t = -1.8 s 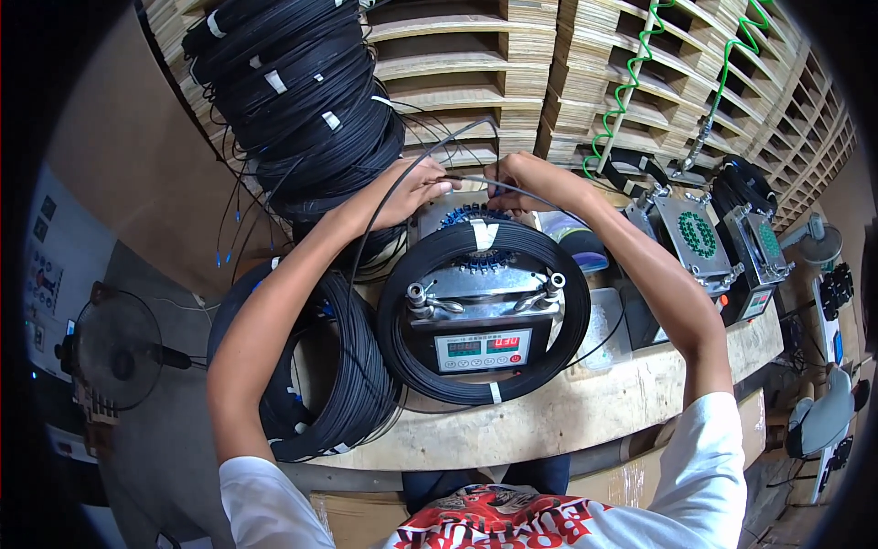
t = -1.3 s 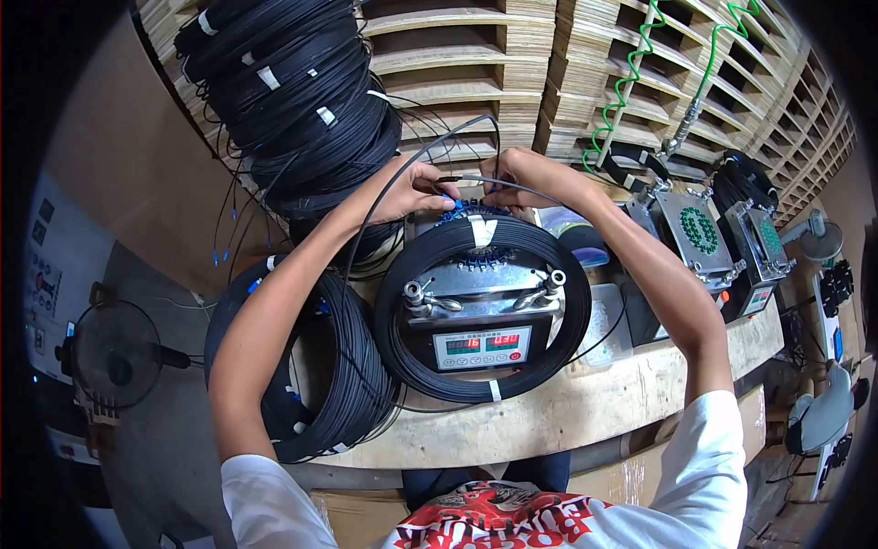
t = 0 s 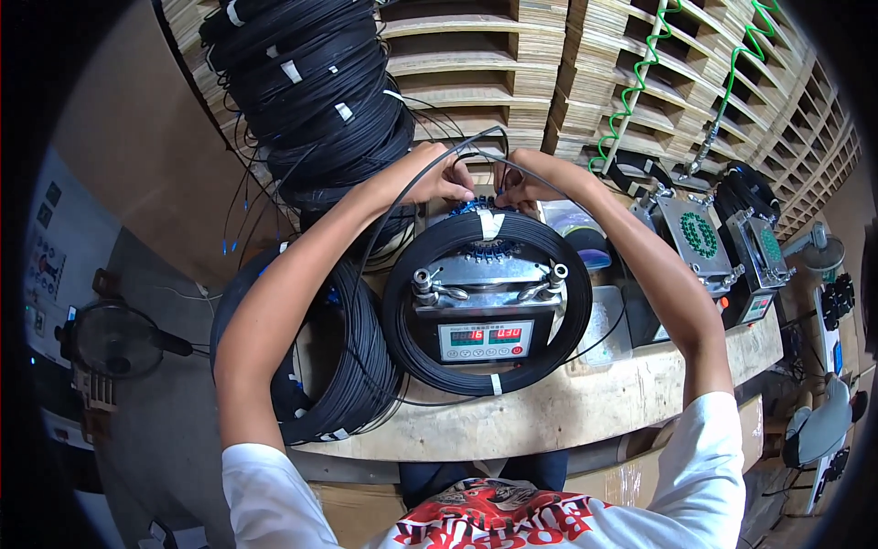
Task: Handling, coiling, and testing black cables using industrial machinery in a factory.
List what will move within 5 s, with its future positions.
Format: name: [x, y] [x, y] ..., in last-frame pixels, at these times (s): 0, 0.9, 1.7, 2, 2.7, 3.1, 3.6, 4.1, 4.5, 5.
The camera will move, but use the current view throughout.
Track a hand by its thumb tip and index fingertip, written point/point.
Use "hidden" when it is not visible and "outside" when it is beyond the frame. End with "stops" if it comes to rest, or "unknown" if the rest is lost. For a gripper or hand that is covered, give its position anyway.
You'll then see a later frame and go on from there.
left hand: [466, 199]/[468, 187] [457, 199]/[474, 184] [439, 185]/[472, 182] [444, 186]/[476, 183] [445, 182]/[468, 181] [434, 159]/[433, 159] [407, 156]/[405, 173] [416, 155]/[414, 175] [415, 155]/[410, 178] [405, 163]/[398, 147]
right hand: [503, 208]/[502, 200] [509, 168]/[513, 161] [526, 158]/[529, 163] [531, 153]/[529, 160] [537, 162]/[529, 160] [608, 151]/[597, 138] [564, 222]/[552, 216] [566, 225]/[556, 222] stops

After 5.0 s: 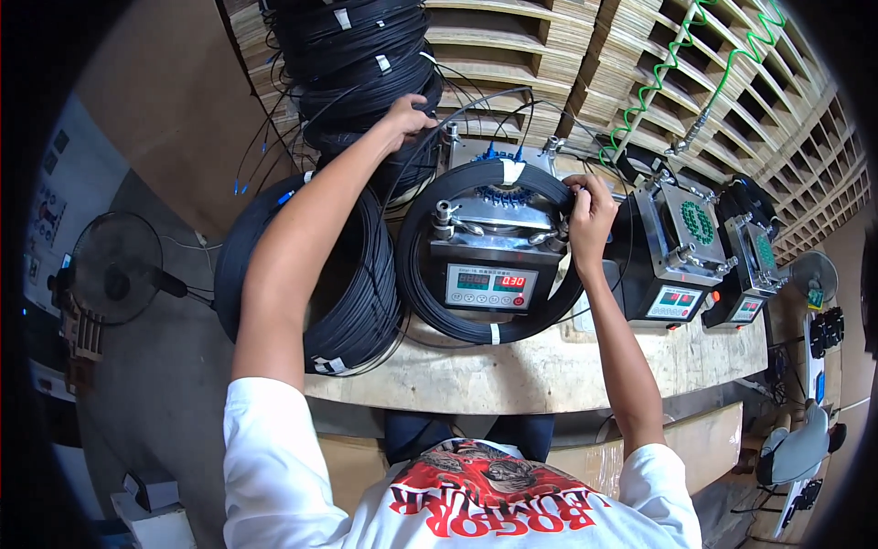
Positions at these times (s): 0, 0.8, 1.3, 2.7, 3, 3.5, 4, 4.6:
metal clamp lever: [464, 225] [464, 225] [436, 236] [421, 226] [420, 219] [423, 218] [416, 213] [418, 211]
metal clamp lever: [546, 236] [546, 236] [546, 236] [546, 236] [546, 236] [546, 236] [547, 234] [570, 243]
left hand: [432, 118]/[426, 104] [481, 230]/[444, 188] [441, 234]/[430, 208] [429, 228]/[408, 206] [423, 224]/[415, 217] [419, 221]/[409, 203] [413, 218]/[409, 197] [413, 217]/[410, 199]
right hand: [581, 188]/[569, 185] [583, 182]/[572, 175] [585, 184]/[574, 177] [584, 187]/[572, 182] [583, 186]/[572, 182] [582, 186]/[573, 182] [526, 226]/[581, 199] [567, 249]/[568, 242]

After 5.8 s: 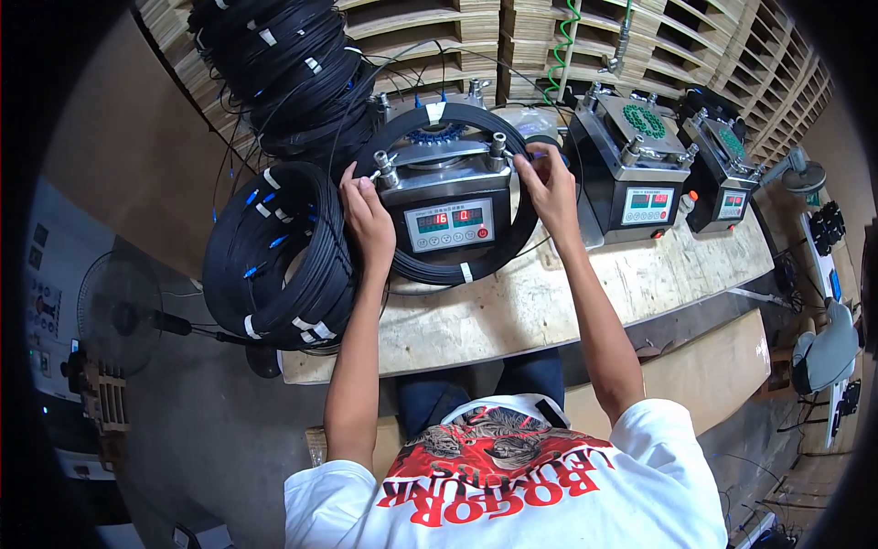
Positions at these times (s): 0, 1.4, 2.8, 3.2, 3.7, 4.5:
left hand: [363, 180]/[357, 165] [371, 179]/[367, 158] [295, 359]/[295, 351] [268, 344]/[275, 324] [269, 345]/[279, 325] [261, 326]/[266, 310]
right hand: [525, 154]/[526, 163] [481, 231]/[485, 217] [426, 315]/[418, 304] [384, 259]/[385, 265] [393, 264]/[379, 265] [374, 249]/[370, 259]

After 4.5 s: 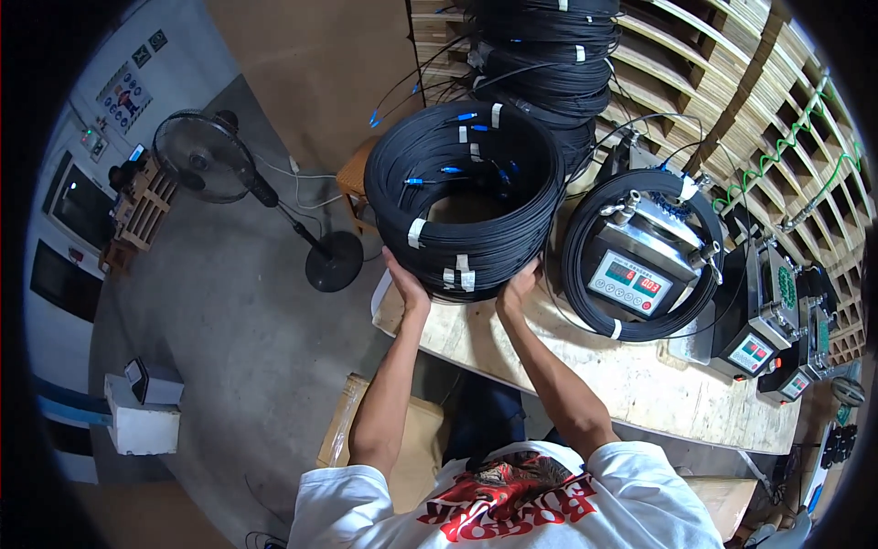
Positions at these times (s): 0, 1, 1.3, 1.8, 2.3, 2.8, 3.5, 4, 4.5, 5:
short stack of black cable coils: [464, 199] [467, 177] [465, 177] [464, 168] stops
left hand: [380, 253]/[387, 238] [390, 225]/[388, 217] [389, 224]/[392, 214] [420, 255]/[417, 245] [606, 208]/[599, 194] [604, 216]/[600, 207] [602, 119]/[600, 131] [603, 125]/[597, 113] [647, 129]/[618, 117] [653, 134]/[617, 123]
right hand: [535, 253]/[518, 256] [532, 231]/[533, 225] [531, 229]/[533, 224] [519, 275]/[517, 267] [701, 282]/[700, 277] [710, 258]/[708, 266] [704, 173]/[698, 177] [690, 170]/[689, 176] [690, 164]/[697, 165] [700, 167]/[699, 168]

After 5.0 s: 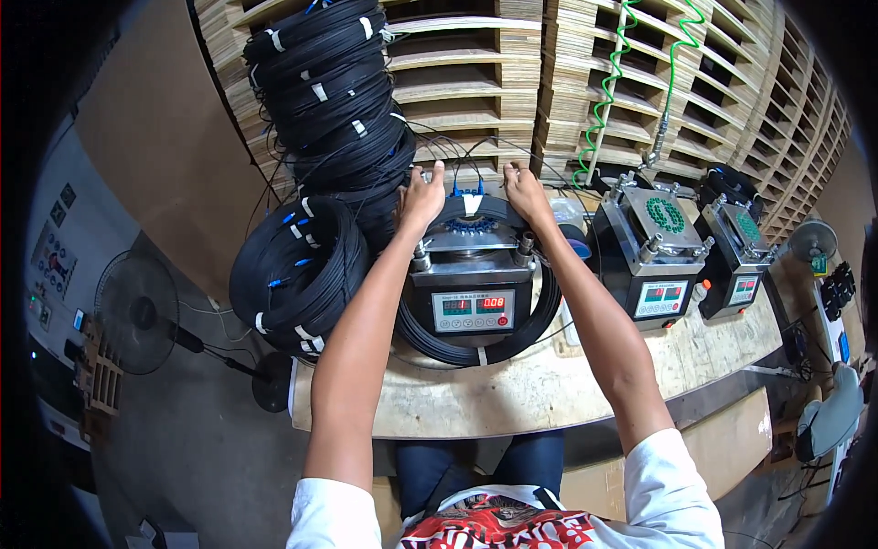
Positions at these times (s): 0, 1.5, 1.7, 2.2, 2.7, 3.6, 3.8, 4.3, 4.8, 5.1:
left hand: [437, 164]/[411, 170] [427, 171]/[405, 164] [435, 171]/[412, 159] [418, 163]/[408, 166] [428, 165]/[414, 165] [420, 170]/[411, 180] [419, 162]/[410, 175] [420, 161]/[412, 183] [427, 169]/[410, 183] [427, 171]/[412, 187]
right hand: [503, 163]/[511, 163] [513, 175]/[515, 161] [521, 173]/[520, 157] [525, 166]/[516, 161] [509, 181]/[518, 178] [508, 177]/[519, 173] [509, 173]/[519, 164] stops

